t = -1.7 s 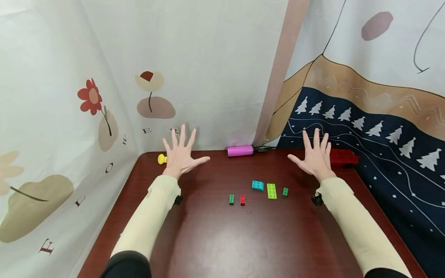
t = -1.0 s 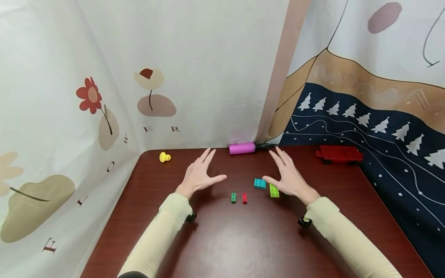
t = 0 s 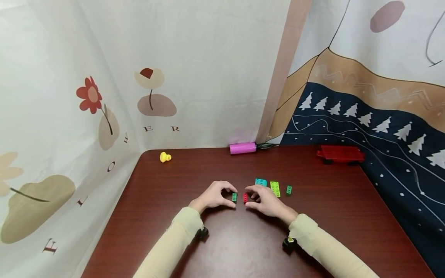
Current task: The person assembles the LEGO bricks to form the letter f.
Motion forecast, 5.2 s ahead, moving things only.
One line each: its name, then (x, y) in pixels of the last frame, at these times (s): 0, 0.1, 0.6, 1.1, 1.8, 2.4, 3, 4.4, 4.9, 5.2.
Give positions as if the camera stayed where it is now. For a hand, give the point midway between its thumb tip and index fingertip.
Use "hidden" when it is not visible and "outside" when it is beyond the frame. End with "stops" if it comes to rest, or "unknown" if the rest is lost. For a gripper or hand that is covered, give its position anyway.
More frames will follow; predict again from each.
red LEGO brick: (245, 198) (245, 198) (246, 197) (237, 193) stops
lime green LEGO plate: (275, 188) (275, 188) (275, 188) (275, 188) (275, 188) (275, 188) (275, 188) (275, 188) (272, 184) (273, 179)
right hand: (239, 197) (238, 198) (237, 199) (229, 194) (229, 195) (228, 195) (228, 196) (268, 186) (268, 187) (270, 180)

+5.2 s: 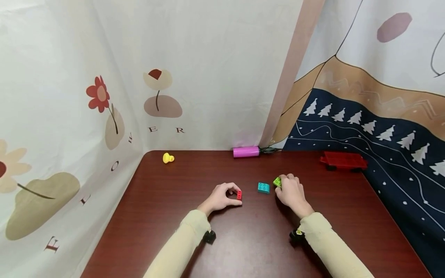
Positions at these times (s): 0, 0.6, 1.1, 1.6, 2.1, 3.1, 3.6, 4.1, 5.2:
lime green LEGO plate: (277, 182) (259, 183) (243, 192) stops
right hand: (273, 183) (249, 182) (232, 193) (231, 194) (231, 194) (231, 192) (231, 192) (232, 192) (285, 188)

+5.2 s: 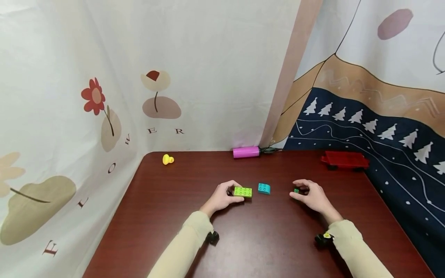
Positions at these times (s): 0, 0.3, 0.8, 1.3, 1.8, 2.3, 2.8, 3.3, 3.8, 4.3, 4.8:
small green LEGO brick: (296, 191) (296, 191) (296, 192) (295, 185) (268, 181) (243, 187) stops
right hand: (286, 188) (285, 192) (286, 194) (285, 186) (257, 183) (233, 189) (231, 190) stops

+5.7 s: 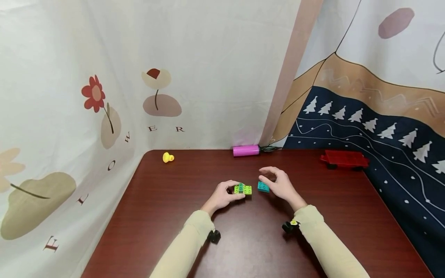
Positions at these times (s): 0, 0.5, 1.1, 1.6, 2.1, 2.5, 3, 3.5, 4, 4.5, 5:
teal LEGO brick: (264, 187) (264, 187) (264, 186) (265, 185) (266, 181) (257, 183) (248, 183) stops
right hand: (253, 175) (256, 184) (253, 185) (253, 186) (254, 181) (245, 183) (237, 183) (234, 185) stops

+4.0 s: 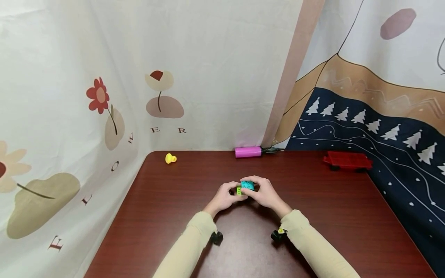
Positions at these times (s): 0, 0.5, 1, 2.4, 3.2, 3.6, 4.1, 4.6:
lime green LEGO plate: (239, 191) (239, 191) (240, 191) (240, 189) (248, 184) stops
teal LEGO brick: (248, 185) (247, 186) (247, 185) (247, 183) (251, 175) stops
left hand: (240, 193) (240, 194) (240, 194) (240, 189) (243, 184) stops
right hand: (235, 186) (234, 186) (234, 187) (235, 182) (243, 173) (241, 175) (243, 179) (244, 180)

